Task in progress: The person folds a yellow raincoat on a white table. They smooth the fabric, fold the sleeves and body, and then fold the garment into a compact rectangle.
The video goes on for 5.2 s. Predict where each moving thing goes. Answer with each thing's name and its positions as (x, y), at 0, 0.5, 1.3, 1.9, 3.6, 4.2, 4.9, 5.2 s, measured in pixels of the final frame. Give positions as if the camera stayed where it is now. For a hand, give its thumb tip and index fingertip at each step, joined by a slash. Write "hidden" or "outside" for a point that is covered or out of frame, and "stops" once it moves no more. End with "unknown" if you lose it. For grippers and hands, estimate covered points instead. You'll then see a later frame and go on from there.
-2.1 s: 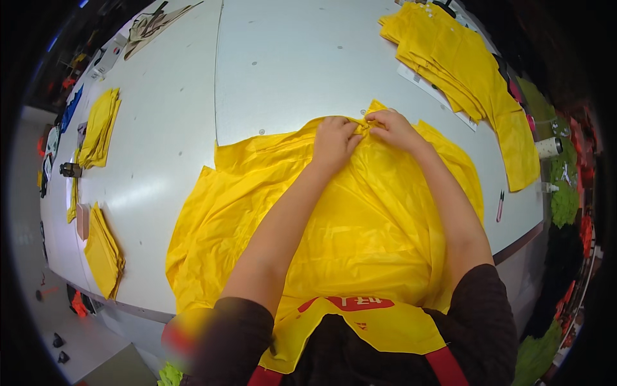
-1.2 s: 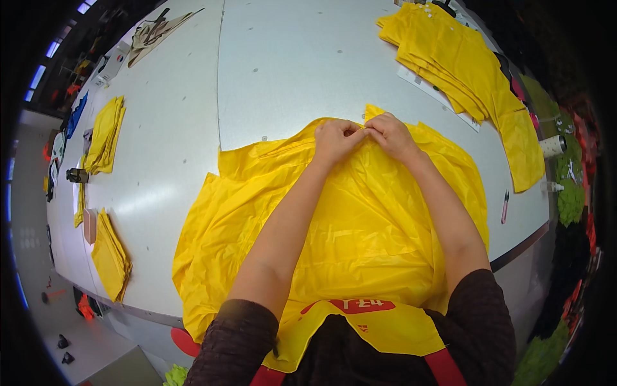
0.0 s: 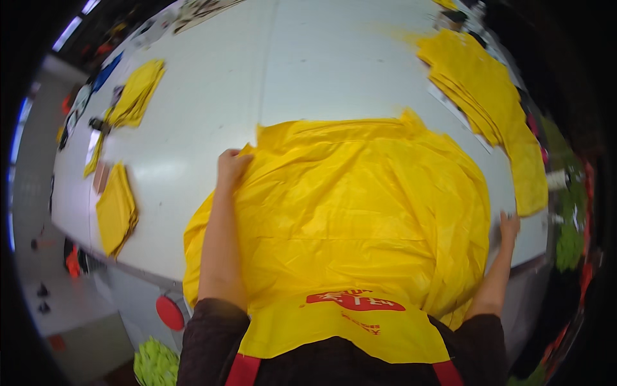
yellow raincoat: (347, 207) (324, 215) (306, 228) (299, 223) (352, 228) (316, 382) (309, 223) (312, 198)
pink-handled thread snips: hidden (511, 217) (270, 172) (255, 165) hidden hidden hidden (285, 291)
left hand: (249, 155)/(244, 157) (247, 167)/(244, 164) (260, 182)/(258, 179) (258, 177)/(253, 176) (247, 259)/(243, 245) (110, 344)/(102, 314) (183, 232)/(176, 232) (236, 233)/(250, 229)
right hand: (502, 212)/(514, 211) (515, 209)/(513, 209) (290, 176)/(300, 168) (277, 170)/(287, 163) (432, 263)/(448, 238) (550, 314)/(556, 273) (372, 266)/(368, 259) (305, 268)/(296, 256)

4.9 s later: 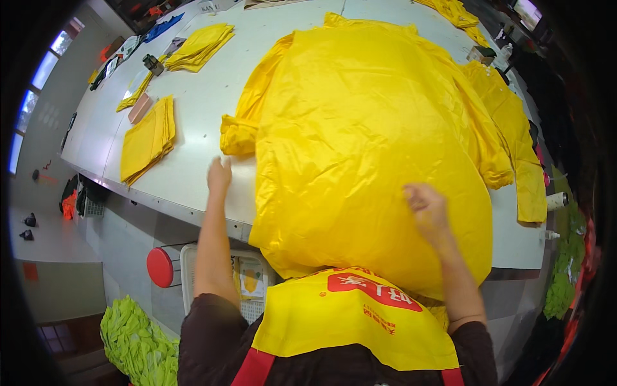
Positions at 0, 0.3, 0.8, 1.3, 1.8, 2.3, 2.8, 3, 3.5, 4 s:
yellow raincoat: (366, 150) (365, 142) (375, 141) (355, 144) (338, 150) (328, 140) (314, 132) (315, 136) (316, 139) (306, 136)
pink-handled thread snips: hidden (338, 207) hidden hidden hidden (345, 140) (324, 118) (330, 120) (334, 124) (317, 120)
left hand: (227, 157)/(218, 157) (283, 166)/(294, 168) (299, 154)/(312, 154) (193, 183)/(195, 189) (227, 147)/(228, 140) (240, 147)/(221, 135) (229, 87)/(228, 82) (251, 128)/(249, 117) (258, 133)/(253, 127) (257, 134)/(254, 132)
right hand: (410, 196)/(406, 190) (340, 209)/(334, 196) (452, 208)/(461, 200) (481, 212)/(482, 213) (366, 147)/(361, 132) (348, 143)/(347, 128) (316, 120)/(320, 117) (322, 121)/(325, 121) (326, 126)/(328, 128) (306, 119)/(310, 119)

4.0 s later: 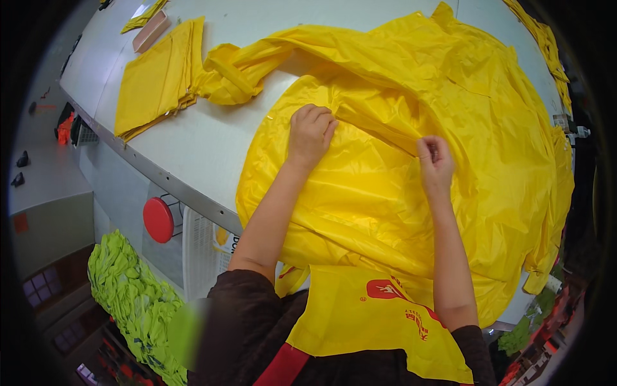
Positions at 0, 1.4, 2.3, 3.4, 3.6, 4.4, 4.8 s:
yellow raincoat: (410, 164) (409, 165) (413, 161) (461, 234) (459, 230) (467, 263) (464, 251)
pink-handled thread snips: (433, 152) (431, 150) (422, 160) (471, 275) (463, 283) (470, 303) (466, 295)
left hand: (335, 124)/(332, 121) (230, 110)/(244, 105) (285, 116)/(272, 96) (395, 296)/(407, 291) (383, 328)/(390, 325) (426, 295)/(423, 301) (437, 314)/(435, 305)
right hand: (419, 142)/(421, 141) (412, 142)/(422, 131) (423, 164)/(423, 157) (452, 275)/(464, 265) (450, 285)/(455, 276) (457, 307)/(454, 303) (457, 301)/(452, 300)

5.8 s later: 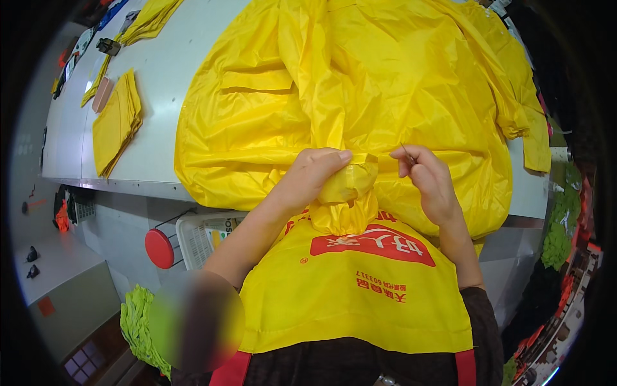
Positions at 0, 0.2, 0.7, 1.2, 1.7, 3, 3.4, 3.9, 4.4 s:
yellow raincoat: (347, 101) (352, 103) (352, 103) (351, 101) (347, 102) (344, 95) (327, 96) (312, 106) (301, 112)
pink-handled thread snips: (410, 156) (391, 166) (383, 167) (377, 165) (371, 164) (391, 145) (356, 142) (375, 117) (367, 71)
left hand: (346, 155)/(357, 172) (348, 153)/(360, 173) (347, 152)/(361, 170) (350, 150)/(360, 171) (350, 151)/(359, 169) (336, 187)/(333, 178) (276, 143)/(269, 137) (273, 165)/(268, 164) (295, 186)/(283, 186)
right hand: (400, 171)/(398, 156) (388, 178)/(393, 157) (381, 179)/(386, 157) (379, 178)/(385, 157) (379, 174)/(384, 159) (367, 159)/(376, 154) (342, 145)/(354, 144) (342, 131)/(357, 132) (358, 79)/(356, 78)

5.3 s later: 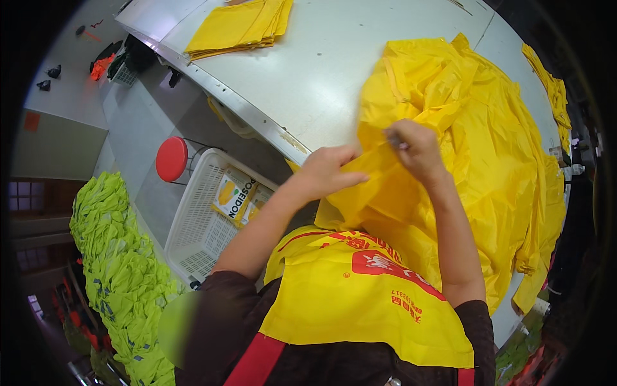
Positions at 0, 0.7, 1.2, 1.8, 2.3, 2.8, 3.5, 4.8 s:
yellow raincoat: (453, 159) (440, 161) (454, 171) (455, 172) (455, 175) (449, 179) (462, 187) (474, 178)
pink-handled thread snips: (395, 140) (459, 154) (394, 172) (388, 209) (386, 213) (475, 246) (518, 276) (479, 240)
left hand: (360, 179)/(356, 166) (320, 171)/(323, 168) (365, 195)/(365, 194) (375, 212)/(379, 210) (378, 217)/(379, 216) (203, 98)/(208, 100) (459, 270)/(466, 260) (471, 218)/(482, 211)
right hand: (396, 138)/(390, 130) (455, 152)/(456, 156) (392, 184)/(388, 185) (392, 222)/(393, 226) (393, 220)/(395, 230) (477, 252)/(466, 251) (513, 266)/(517, 266) (475, 237)/(472, 240)

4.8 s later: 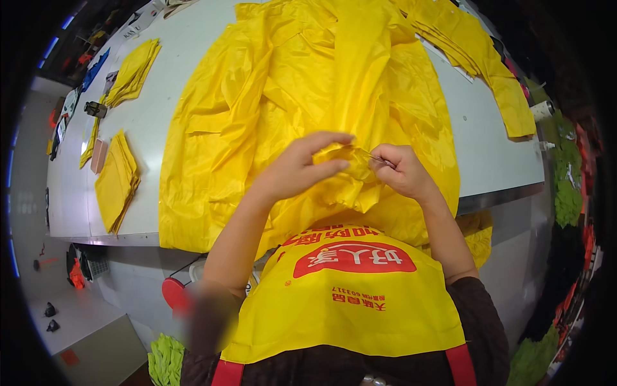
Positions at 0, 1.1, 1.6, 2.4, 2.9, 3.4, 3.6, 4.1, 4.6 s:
yellow raincoat: (308, 125) (311, 128) (314, 128) (312, 134) (313, 134) (313, 135) (313, 135) (320, 128) (350, 110)
pink-handled thread snips: (383, 161) (397, 177) (377, 198) (376, 185) (372, 185) (395, 174) (381, 175) (384, 160) (386, 144)
left hand: (341, 162)/(349, 140) (343, 166)/(348, 173) (350, 175)/(349, 191) (344, 171)/(353, 183) (348, 174)/(355, 187) (345, 172)/(352, 183) (334, 160)/(346, 169) (296, 154)/(293, 149) (292, 176)/(292, 171)
right hand: (373, 164)/(376, 168) (371, 178)/(380, 168) (363, 192)/(370, 187) (378, 198)/(381, 181) (374, 198)/(381, 181) (380, 192)/(387, 175) (364, 187)/(370, 179) (314, 197)/(321, 192) (385, 147)/(388, 139)

